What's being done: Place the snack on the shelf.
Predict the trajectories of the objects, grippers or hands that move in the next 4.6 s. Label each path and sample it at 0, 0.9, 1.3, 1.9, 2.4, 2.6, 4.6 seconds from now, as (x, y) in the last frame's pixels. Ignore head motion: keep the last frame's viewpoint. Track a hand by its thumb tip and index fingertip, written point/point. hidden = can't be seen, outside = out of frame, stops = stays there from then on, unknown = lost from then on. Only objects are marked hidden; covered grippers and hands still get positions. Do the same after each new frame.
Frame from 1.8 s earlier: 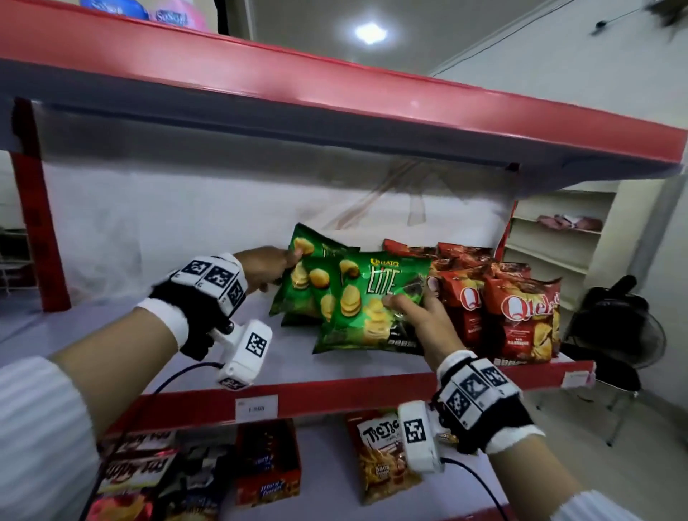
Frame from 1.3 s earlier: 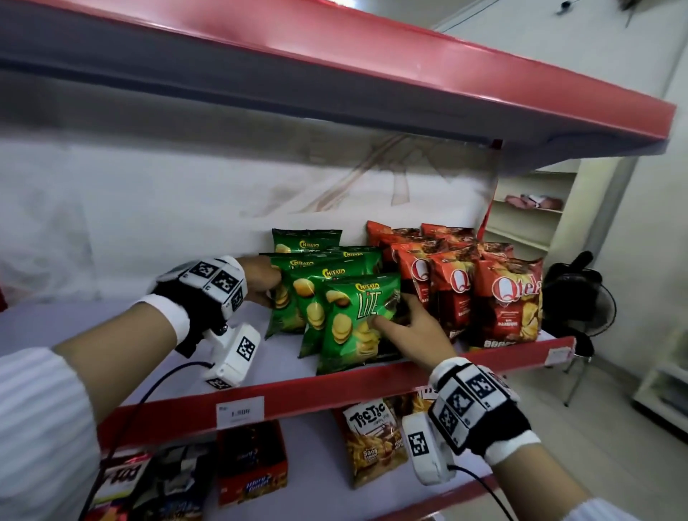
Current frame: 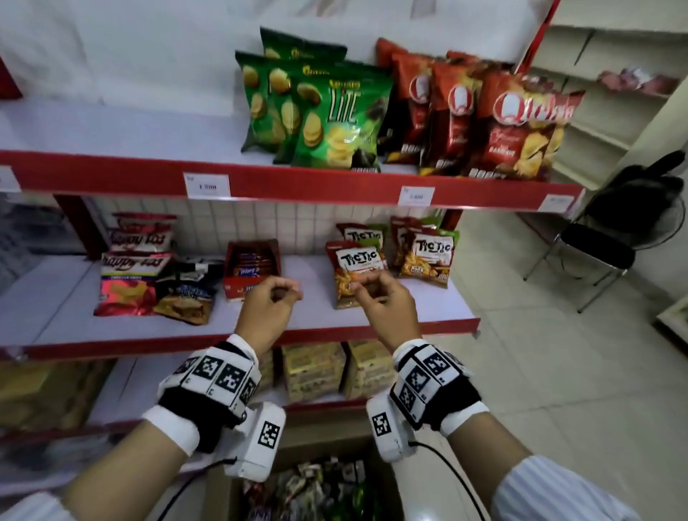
green Chitato Lite chip bag: hidden outside outside outside (319, 445) (304, 449) (285, 435)
left hand: (296, 282)/(300, 281) (278, 460)/(282, 455) (286, 462)/(290, 459) (281, 455)/(285, 454) (280, 465)/(292, 445) (283, 466)/(284, 446) (272, 438)/(274, 425)
right hand: (356, 281)/(357, 283) (323, 474)/(322, 469) (332, 484)/(335, 481) (334, 509)/(338, 501) (318, 463)/(309, 459) (310, 451)/(302, 455) (337, 492)/(334, 480)

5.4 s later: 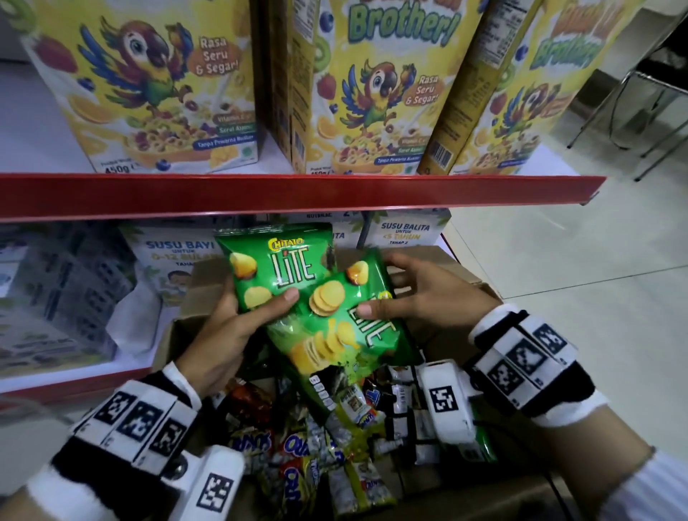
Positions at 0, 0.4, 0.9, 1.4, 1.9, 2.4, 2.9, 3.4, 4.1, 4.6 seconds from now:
green Chitato Lite chip bag: (275, 274) (278, 296) (261, 286) (264, 283) (272, 284) (253, 286) (259, 283) (240, 283) (131, 198) hidden
green Chitato Lite chip bag: (339, 324) (343, 314) (333, 301) (336, 298) (344, 297) (315, 326) (322, 281) (294, 245) (243, 145) hidden
green Chitato Lite chip bag: (475, 444) (475, 444) (475, 444) (441, 417) (492, 285) (324, 287) (323, 322) (321, 289) hidden hidden
left hand: (297, 303)/(281, 264) (314, 336)/(299, 279) (303, 314)/(279, 270) (303, 314)/(290, 273) (313, 309)/(297, 268) (294, 305)/(299, 283) (294, 320)/(278, 269) (282, 308)/(266, 272) (258, 171)/(203, 168) unknown
right hand: (359, 310)/(357, 263) (385, 272)/(382, 292) unknown

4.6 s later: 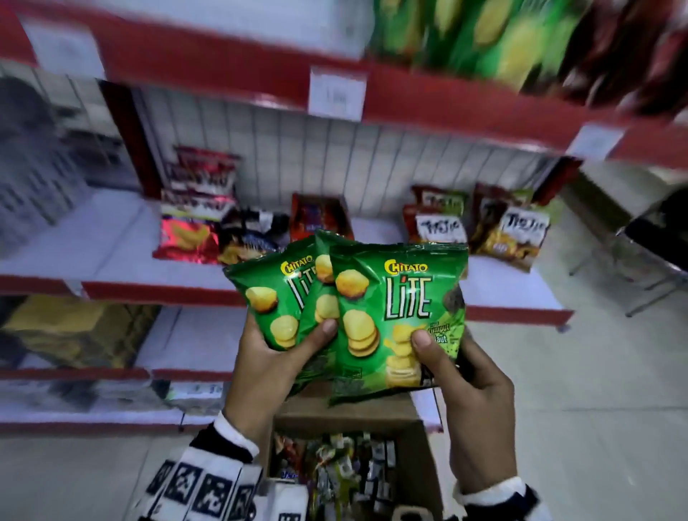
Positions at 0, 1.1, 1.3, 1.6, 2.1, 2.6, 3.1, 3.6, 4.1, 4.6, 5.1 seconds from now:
green Chitato Lite chip bag: (277, 306) outside outside outside outside outside outside outside hidden hidden hidden
green Chitato Lite chip bag: (325, 295) outside outside outside outside outside outside outside hidden hidden hidden
green Chitato Lite chip bag: (396, 315) outside (589, 8) (579, 27) (566, 31) (586, 17) (582, 23) (582, 23) hidden hidden hidden
left hand: (328, 338)/(301, 296) outside (397, 0)/outside outside outside outside (370, 16)/(372, 8) (320, 277)/(327, 272) (291, 396)/(299, 385) (275, 412)/(280, 404) (285, 419)/(283, 412)
right hand: (418, 360)/(416, 336) outside (583, 48)/(594, 61) (575, 57)/(607, 46) (566, 60)/(608, 32) (590, 46)/outside (597, 93)/(635, 34) (414, 290)/(415, 258) (356, 411)/(349, 395) (321, 433)/(315, 418) (289, 456)/(294, 438)

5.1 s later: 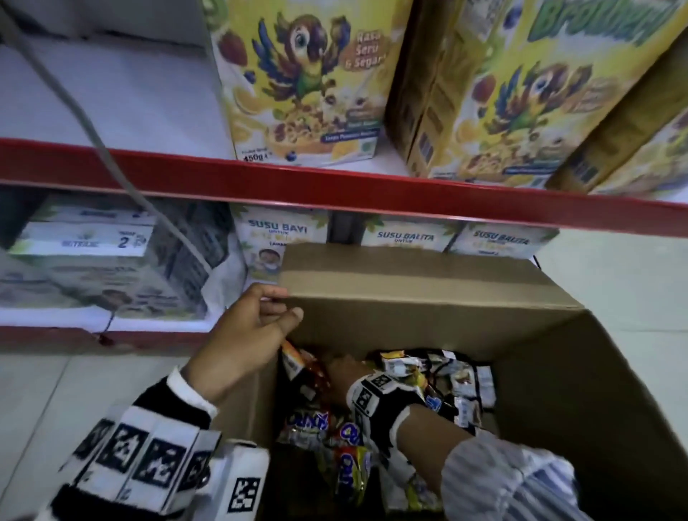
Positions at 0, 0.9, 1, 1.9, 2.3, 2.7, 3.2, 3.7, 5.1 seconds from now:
red Qtela chip bag: (304, 371) (333, 375) (325, 390) (367, 323) (335, 293) (326, 303) (322, 292) (305, 292) (296, 299)
black TicTac snack packet: hidden hidden hidden hidden hidden (420, 359) (399, 394) (457, 325) (321, 292)
left hand: (295, 304)/(289, 290) (321, 306)/(339, 290) (315, 294)/(330, 267) (350, 318)/(354, 261) (316, 279)/(323, 261) (313, 289)/(315, 260) (310, 282)/(316, 260) (298, 282)/(307, 251) (294, 301)/(308, 258)
right hand: (309, 388)/(316, 358) (413, 321)/(402, 240) (405, 377)/(429, 211) (391, 321)/(394, 292) (387, 371)/(381, 344) (399, 404)/(382, 353) (393, 377)/(400, 375) (479, 292)/(457, 278) (371, 388)/(367, 362)

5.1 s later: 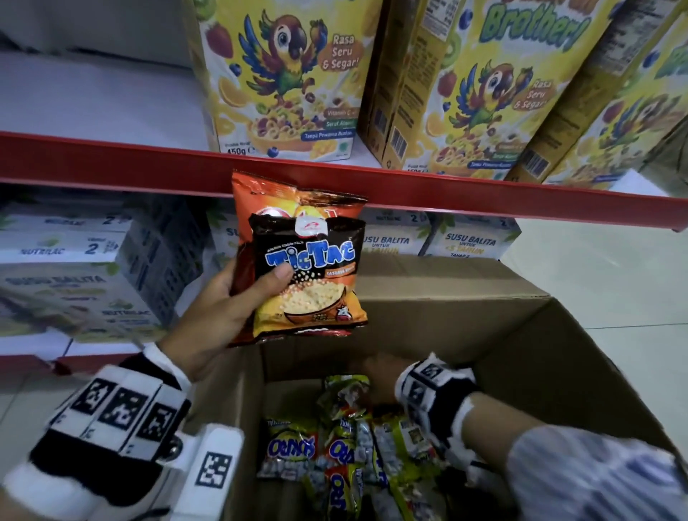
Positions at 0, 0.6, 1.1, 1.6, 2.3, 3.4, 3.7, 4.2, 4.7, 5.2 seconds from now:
red Qtela chip bag: (292, 249) (276, 260) (277, 258) (302, 247) (340, 223) hidden hidden hidden hidden hidden
black TicTac snack packet: (308, 275) (297, 286) (298, 285) (319, 274) (355, 263) hidden hidden hidden hidden hidden
yellow Sukro snack packet: (346, 395) (367, 342) (387, 280) (409, 262) (455, 234) hidden hidden hidden hidden hidden
left hand: (283, 278)/(293, 247) (282, 288)/(276, 255) (305, 284)/(281, 235) (320, 275)/(311, 224) (378, 255)/(365, 233) unknown
right hand: (358, 395)/(353, 370) (382, 340)/(368, 328) (400, 292)/(385, 277) (412, 272)/(398, 259) (450, 239)/(432, 238) unknown

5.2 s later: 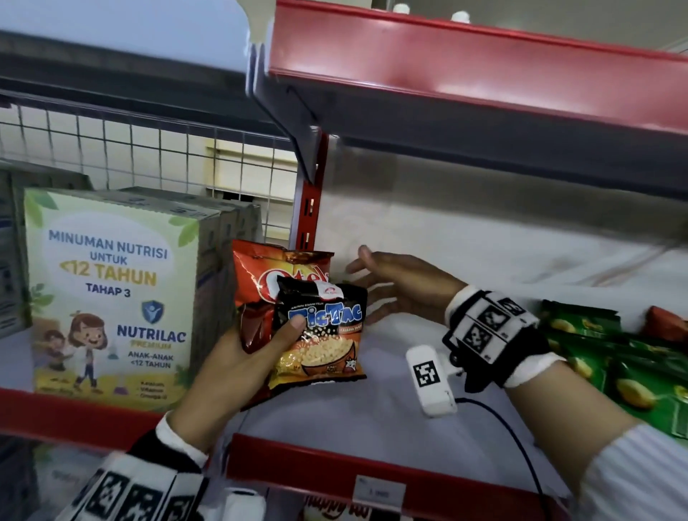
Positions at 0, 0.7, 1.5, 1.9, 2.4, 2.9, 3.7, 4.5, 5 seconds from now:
red Qtela chip bag: (274, 312) (287, 317) (570, 417) outside outside outside outside outside outside
black TicTac snack packet: (318, 333) (411, 324) (416, 327) stops
left hand: (297, 322)/(298, 309) (288, 311)/(294, 302) (601, 417)/(557, 407) outside outside outside outside outside outside
right hand: (352, 257)/(348, 278) (419, 319)/(429, 297) (625, 384)/(596, 309) outside outside outside outside outside outside

